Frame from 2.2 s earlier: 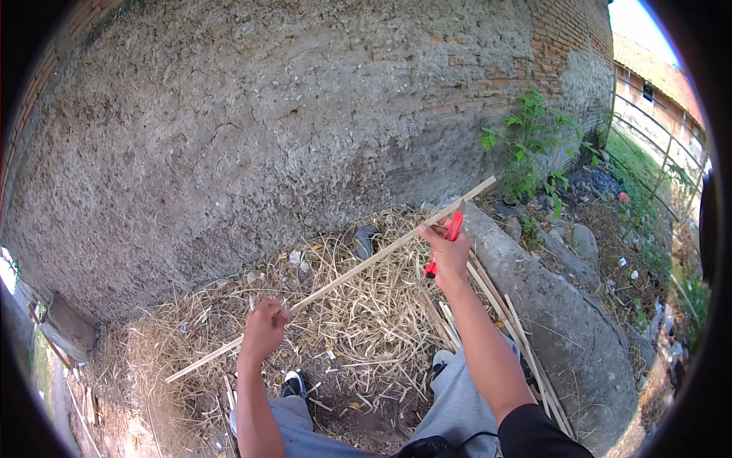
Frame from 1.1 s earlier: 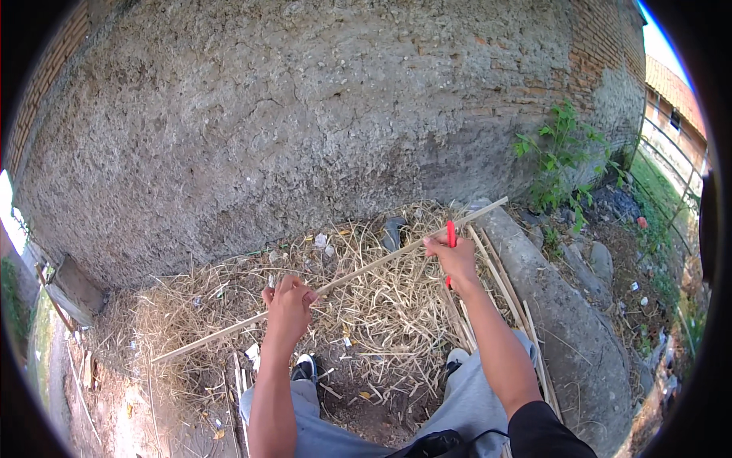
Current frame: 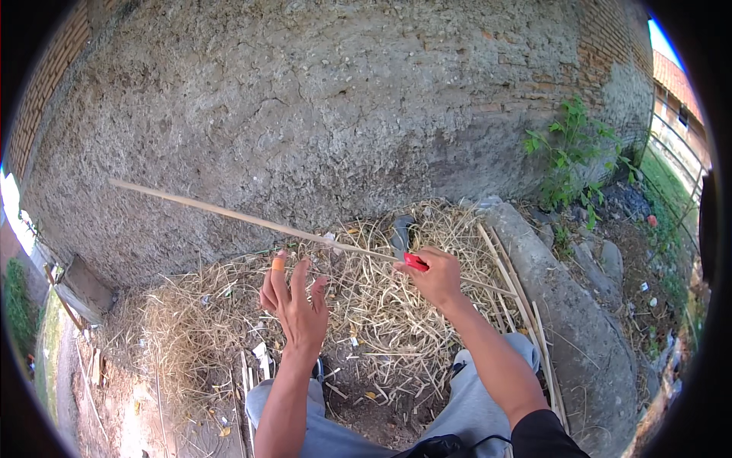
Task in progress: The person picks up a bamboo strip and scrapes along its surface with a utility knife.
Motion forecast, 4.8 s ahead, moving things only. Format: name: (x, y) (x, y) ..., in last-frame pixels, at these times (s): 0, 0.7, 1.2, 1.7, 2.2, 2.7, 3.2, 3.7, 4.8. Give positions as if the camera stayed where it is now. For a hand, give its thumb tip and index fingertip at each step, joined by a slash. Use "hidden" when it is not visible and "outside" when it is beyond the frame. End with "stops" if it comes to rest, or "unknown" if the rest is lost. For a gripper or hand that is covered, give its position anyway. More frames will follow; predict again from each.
long bamboo strip: (320, 239) (346, 230) (338, 238) (335, 242) (332, 245) (334, 242) (338, 238) (378, 231) (361, 236)
red utility knife: (414, 262) (397, 285) (392, 292) (388, 296) (386, 295) (385, 288) (387, 285) (403, 273) (392, 295)
left hand: (320, 281)/(306, 265) (367, 289)/(363, 280) (357, 288)/(357, 284) (357, 290)/(354, 291) (360, 292)/(354, 297) (351, 288)/(360, 291) (352, 284)/(360, 286) (339, 282)/(340, 287) (361, 272)/(348, 248)
right hand: (400, 268)/(412, 265) (369, 290)/(371, 291) (364, 293)/(369, 296) (363, 298)/(368, 299) (361, 300)/(366, 302) (360, 294)/(362, 300) (362, 291)/(362, 296) (379, 268)/(378, 275) (364, 294)/(373, 298)

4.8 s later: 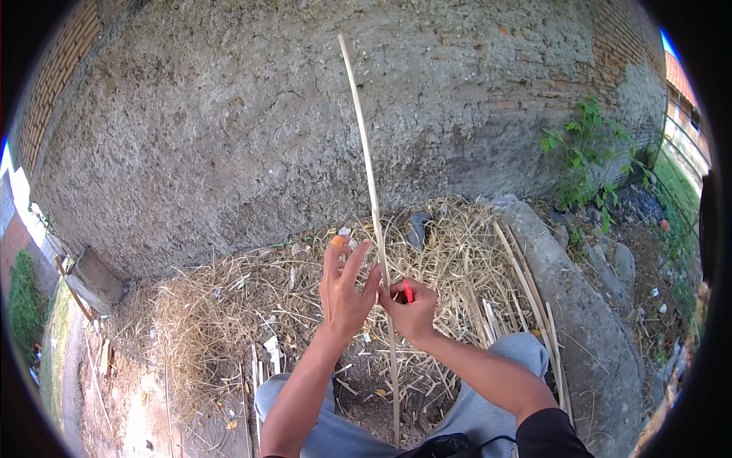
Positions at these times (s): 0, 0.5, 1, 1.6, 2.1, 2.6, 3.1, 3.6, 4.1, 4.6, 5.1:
long bamboo strip: (379, 231) (352, 236) (353, 240) (345, 245) (345, 238) (343, 218) (274, 152) (389, 298) (399, 296) (382, 300) (378, 301)
red utility knife: (408, 292) (397, 305) (396, 307) (392, 313) (389, 298) (438, 254) (448, 247) (439, 257) (435, 258) (440, 241) (433, 252)
left hand: (378, 267)/(366, 243) (373, 266)/(361, 254) (345, 254)/(346, 256) (370, 263)/(370, 269) (351, 256)/(359, 252) (340, 245)/(355, 236) (274, 164)/(291, 155) (355, 343)/(370, 344) (385, 320)/(396, 329) (372, 324)/(385, 330) (366, 320)/(382, 324)
right hand: (381, 290)/(390, 294) (371, 307)/(383, 312) (369, 307)/(381, 313) (364, 311)/(372, 316) (359, 305)/(365, 311) (417, 247)/(416, 259) (427, 236)/(424, 250) (435, 230)/(411, 246) (417, 249)/(415, 256) (439, 247)/(438, 240) (433, 264)/(432, 250)

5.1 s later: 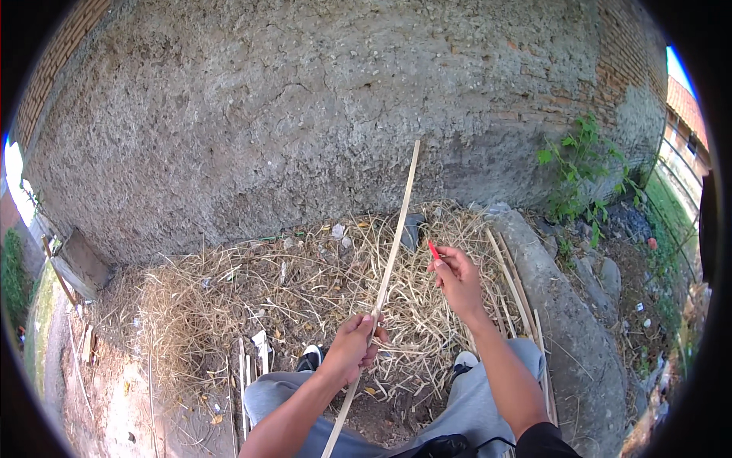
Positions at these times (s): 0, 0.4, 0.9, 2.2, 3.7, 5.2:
long bamboo strip: (381, 298) (380, 302) (382, 302) (384, 300) (406, 354) (391, 303)
red utility knife: (436, 253) (441, 253) (431, 260) (403, 305) (488, 253) (410, 308)
left hand: (369, 316)/(383, 321) (370, 316)/(384, 322) (373, 319)/(388, 326) (374, 315)/(388, 326) (387, 375)/(390, 387) (384, 319)/(396, 325)
right hand: (436, 264)/(435, 252) (442, 260)/(441, 253) (432, 264)/(431, 260) (403, 311)/(412, 309) (486, 255)/(491, 259) (408, 315)/(409, 305)

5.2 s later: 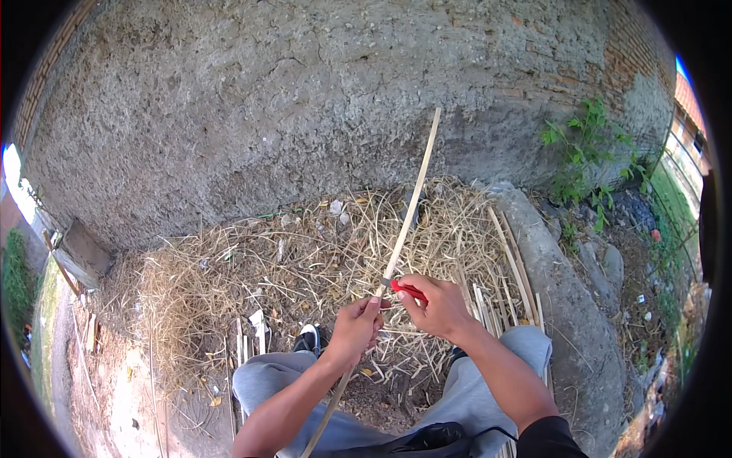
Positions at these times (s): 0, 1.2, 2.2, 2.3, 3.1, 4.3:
long bamboo strip: (384, 283) (394, 309) (368, 314) (367, 305) (380, 302) (384, 311)
red utility knife: (405, 289) (439, 264) (505, 219) (475, 233) (399, 299) (408, 294)
left hand: (377, 299)/(390, 307) (377, 334)/(387, 346) (351, 344)/(363, 356) (353, 331)/(363, 339) (373, 325)/(380, 330) (372, 342)/(377, 343)
right hand: (403, 296)/(404, 285) (434, 265)/(444, 268) (500, 219)/(506, 227) (473, 234)/(478, 236) (396, 306)/(405, 304) (404, 300)/(414, 296)

